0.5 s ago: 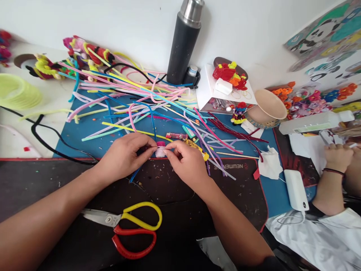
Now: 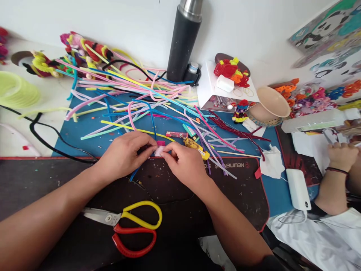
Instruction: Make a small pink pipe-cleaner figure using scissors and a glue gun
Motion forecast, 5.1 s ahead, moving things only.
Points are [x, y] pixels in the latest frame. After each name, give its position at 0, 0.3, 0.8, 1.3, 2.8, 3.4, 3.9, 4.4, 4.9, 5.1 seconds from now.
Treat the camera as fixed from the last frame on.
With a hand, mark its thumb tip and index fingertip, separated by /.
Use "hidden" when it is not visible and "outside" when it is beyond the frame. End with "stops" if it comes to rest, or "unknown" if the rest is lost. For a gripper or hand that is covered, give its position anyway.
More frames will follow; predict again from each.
left hand: [156, 147]/[155, 149] [156, 146]/[155, 148] [155, 146]/[155, 148] [153, 149]/[159, 152] [154, 150]/[159, 149] [155, 151]/[161, 150] [162, 156]/[168, 137] [160, 153]/[165, 132] [158, 152]/[164, 129] [158, 152]/[164, 128]
right hand: [162, 152]/[163, 152] [162, 152]/[163, 152] [161, 152]/[162, 153] [161, 152]/[162, 153] [159, 153]/[162, 153] [158, 154]/[162, 153] [160, 154]/[163, 155] [161, 152]/[162, 152] [157, 158]/[154, 151] [156, 158]/[153, 151]

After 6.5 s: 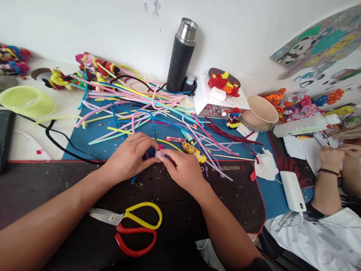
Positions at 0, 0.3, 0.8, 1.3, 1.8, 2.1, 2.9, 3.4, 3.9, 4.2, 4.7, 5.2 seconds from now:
left hand: [160, 156]/[157, 150] [160, 156]/[157, 150] [160, 156]/[157, 149] [160, 155]/[157, 148] [158, 156]/[156, 148] [158, 156]/[156, 148] [157, 156]/[157, 148] [157, 157]/[157, 146] [159, 158]/[158, 144] [155, 152]/[152, 141] [148, 176]/[150, 180] [151, 176]/[150, 180]
right hand: [161, 157]/[157, 152] [161, 157]/[157, 151] [160, 157]/[157, 152] [160, 157]/[156, 152] [166, 154]/[161, 152] [166, 154]/[160, 152] [166, 154]/[160, 153] [170, 153]/[163, 152] [172, 152]/[165, 152] [172, 152]/[165, 153] [174, 168]/[166, 169] [168, 183]/[160, 183]

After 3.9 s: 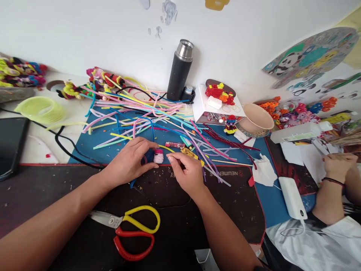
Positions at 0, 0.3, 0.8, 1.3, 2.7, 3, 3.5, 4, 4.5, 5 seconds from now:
left hand: [158, 163]/[158, 149] [155, 157]/[152, 146] [148, 180]/[150, 183] [150, 180]/[149, 184] [157, 153]/[158, 155] [158, 155]/[159, 156] [158, 156]/[158, 159] [157, 157]/[157, 160] [158, 158]/[157, 160] [161, 162]/[162, 146]
right hand: [171, 156]/[164, 157] [170, 157]/[164, 158] [172, 172]/[164, 172] [166, 186]/[159, 186] [162, 155]/[161, 158] [163, 155]/[163, 159] [163, 155]/[162, 159] [163, 159]/[162, 159] [163, 160]/[162, 161] [168, 159]/[165, 160]

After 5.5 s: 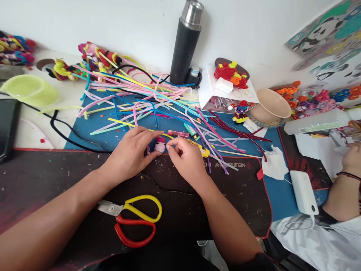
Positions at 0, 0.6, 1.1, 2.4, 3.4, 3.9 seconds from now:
left hand: [160, 147]/[165, 134] [160, 149]/[166, 133] [160, 149]/[164, 133] [158, 147]/[160, 147] stops

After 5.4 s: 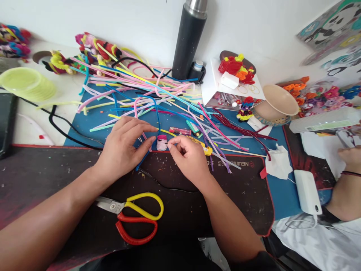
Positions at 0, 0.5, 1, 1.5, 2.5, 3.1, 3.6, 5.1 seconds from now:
left hand: [155, 136]/[158, 133] [156, 138]/[159, 135] [156, 138]/[160, 134] [156, 138]/[159, 134] [158, 140]/[161, 140] [159, 144]/[158, 146] [159, 148]/[156, 151] [162, 147]/[156, 150]
right hand: [170, 145]/[168, 147] [170, 145]/[168, 147] [170, 144]/[168, 147] [170, 144]/[168, 147] [170, 145]/[167, 147] [165, 149]/[161, 150] [162, 152]/[159, 155] [164, 149]/[161, 149]

